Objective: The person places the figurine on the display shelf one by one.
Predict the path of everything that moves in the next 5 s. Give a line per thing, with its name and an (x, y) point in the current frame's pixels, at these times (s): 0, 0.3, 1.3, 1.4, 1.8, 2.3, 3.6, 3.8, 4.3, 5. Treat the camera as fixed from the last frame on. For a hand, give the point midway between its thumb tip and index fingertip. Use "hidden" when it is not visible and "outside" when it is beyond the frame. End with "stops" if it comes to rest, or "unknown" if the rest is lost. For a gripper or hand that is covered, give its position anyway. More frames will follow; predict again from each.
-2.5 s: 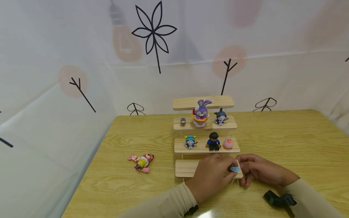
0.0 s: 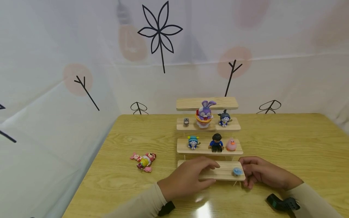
pink bear ice cream figurine: (146, 160) (146, 160) (146, 160) (146, 160) (146, 160) (146, 160) (148, 158) (149, 157) (150, 145) (148, 139)
left hand: (223, 174) (205, 170) (164, 146) (162, 145) (158, 147) (157, 150) (158, 157) (158, 156) (159, 147) (158, 139)

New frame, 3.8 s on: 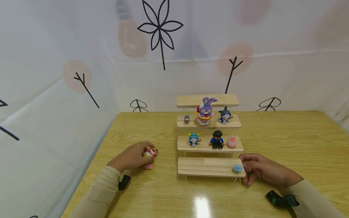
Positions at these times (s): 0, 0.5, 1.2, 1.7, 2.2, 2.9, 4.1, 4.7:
pink bear ice cream figurine: (150, 154) (151, 143) (149, 136) (151, 136) (156, 139) (165, 146) (173, 156) (180, 158)
left hand: (159, 153) (159, 144) (158, 137) (160, 136) (165, 139) (174, 146) (183, 156) (189, 157)

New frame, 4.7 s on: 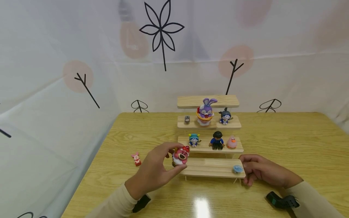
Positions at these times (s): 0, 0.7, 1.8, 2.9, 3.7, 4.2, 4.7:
pink bear ice cream figurine: (181, 156) (197, 158) (217, 159) (220, 161) stops
left hand: (189, 157) (207, 159) (230, 158) (232, 161) stops

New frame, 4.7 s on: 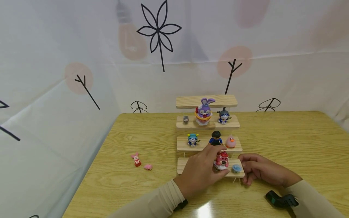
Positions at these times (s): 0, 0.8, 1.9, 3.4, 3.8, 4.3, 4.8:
left hand: (233, 160) (232, 161) (223, 163) (181, 150) (173, 151) (164, 155) (157, 165)

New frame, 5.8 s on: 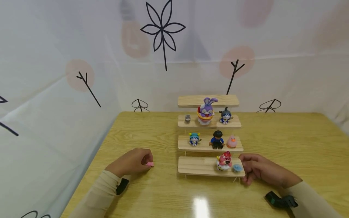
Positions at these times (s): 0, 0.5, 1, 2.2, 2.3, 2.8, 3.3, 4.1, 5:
tiny pink figurine: (150, 164) (153, 160) (159, 157) (183, 160) (183, 160) (188, 163) (198, 165) (206, 163) (206, 164)
left hand: (156, 166) (159, 163) (166, 160) (190, 163) (191, 162) (197, 164) (207, 167) (214, 165) (215, 165)

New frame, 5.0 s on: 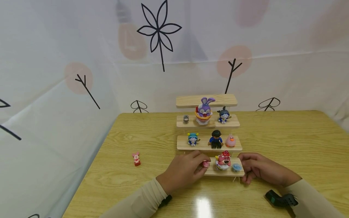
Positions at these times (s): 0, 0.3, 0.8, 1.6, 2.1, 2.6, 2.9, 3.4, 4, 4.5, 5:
left hand: (214, 165) (214, 164) (213, 165) (185, 156) (161, 147) (154, 144) (154, 144) (150, 143) (144, 150) (143, 154) (143, 156)

